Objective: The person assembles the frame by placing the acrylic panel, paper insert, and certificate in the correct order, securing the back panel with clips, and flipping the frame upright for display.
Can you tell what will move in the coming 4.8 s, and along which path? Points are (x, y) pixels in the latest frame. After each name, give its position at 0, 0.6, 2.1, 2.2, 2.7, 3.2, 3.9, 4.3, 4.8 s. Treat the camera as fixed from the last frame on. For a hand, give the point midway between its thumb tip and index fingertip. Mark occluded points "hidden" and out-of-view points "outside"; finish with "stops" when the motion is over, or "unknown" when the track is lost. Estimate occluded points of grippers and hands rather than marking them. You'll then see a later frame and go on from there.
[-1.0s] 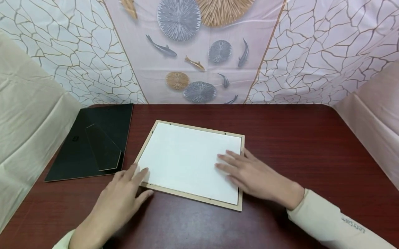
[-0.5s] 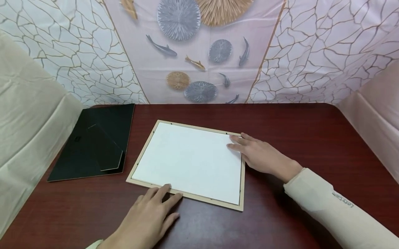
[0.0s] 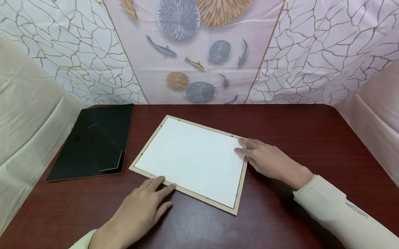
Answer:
light wooden picture frame with white insert: (191, 160) (199, 156) (209, 150) stops
left hand: (179, 194) (174, 173) (190, 180) (189, 178) (183, 171) (174, 172) (117, 167) (92, 164) (90, 162)
right hand: (245, 153) (252, 170) (245, 172) (245, 173) (241, 181) (245, 180) stops

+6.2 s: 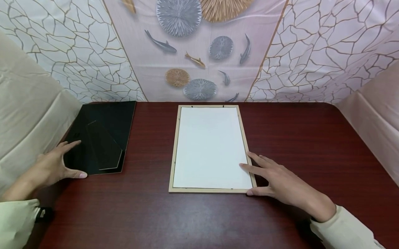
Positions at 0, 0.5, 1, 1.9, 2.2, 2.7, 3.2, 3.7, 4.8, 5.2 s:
black back panel with stand: (98, 138) (99, 137) (101, 137) (101, 137) (101, 138) (120, 145) (156, 148) (188, 150) (208, 145) (210, 142)
left hand: (88, 156) (87, 156) (91, 158) (92, 157) (91, 159) (107, 167) (138, 170) (168, 170) (195, 166) (199, 163)

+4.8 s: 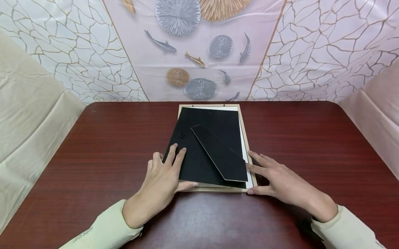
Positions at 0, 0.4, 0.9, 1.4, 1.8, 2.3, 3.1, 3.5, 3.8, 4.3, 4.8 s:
left hand: (195, 165) (199, 162) (198, 169) (195, 169) (190, 171) (189, 173) (188, 171) stops
right hand: (248, 178) (251, 174) (251, 171) (251, 172) (251, 172) (245, 168) (237, 165) stops

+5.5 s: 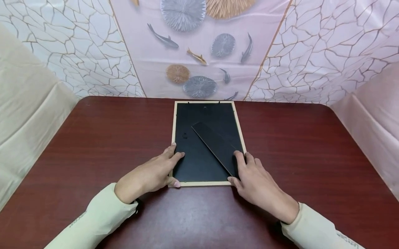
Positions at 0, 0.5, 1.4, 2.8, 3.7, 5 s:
right hand: (237, 165) (248, 167) (247, 176) (239, 123) (238, 119) (231, 108)

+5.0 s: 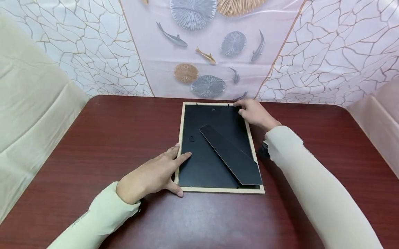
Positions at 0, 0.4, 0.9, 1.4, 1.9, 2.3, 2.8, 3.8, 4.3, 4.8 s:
light wooden picture frame with white insert: (216, 145) (216, 145) (217, 145) (217, 145) (217, 149) (218, 153) stops
black back panel with stand: (216, 145) (216, 145) (216, 145) (216, 145) (217, 148) stops
right hand: (240, 108) (237, 106) (236, 108) (236, 110) (237, 114) (238, 116) (213, 111) (208, 111) (207, 114) (205, 116)

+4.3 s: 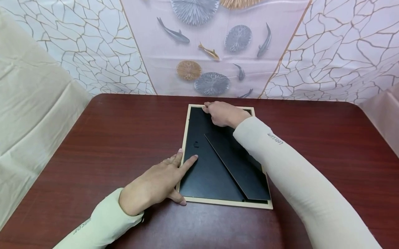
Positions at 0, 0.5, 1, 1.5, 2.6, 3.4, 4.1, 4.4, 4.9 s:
left hand: (195, 178) (190, 173) (194, 155) (194, 153) (192, 157) (188, 168) stops
right hand: (210, 113) (208, 114) (197, 122) (196, 122) (203, 124) (193, 167) (195, 169) (197, 169) (198, 171)

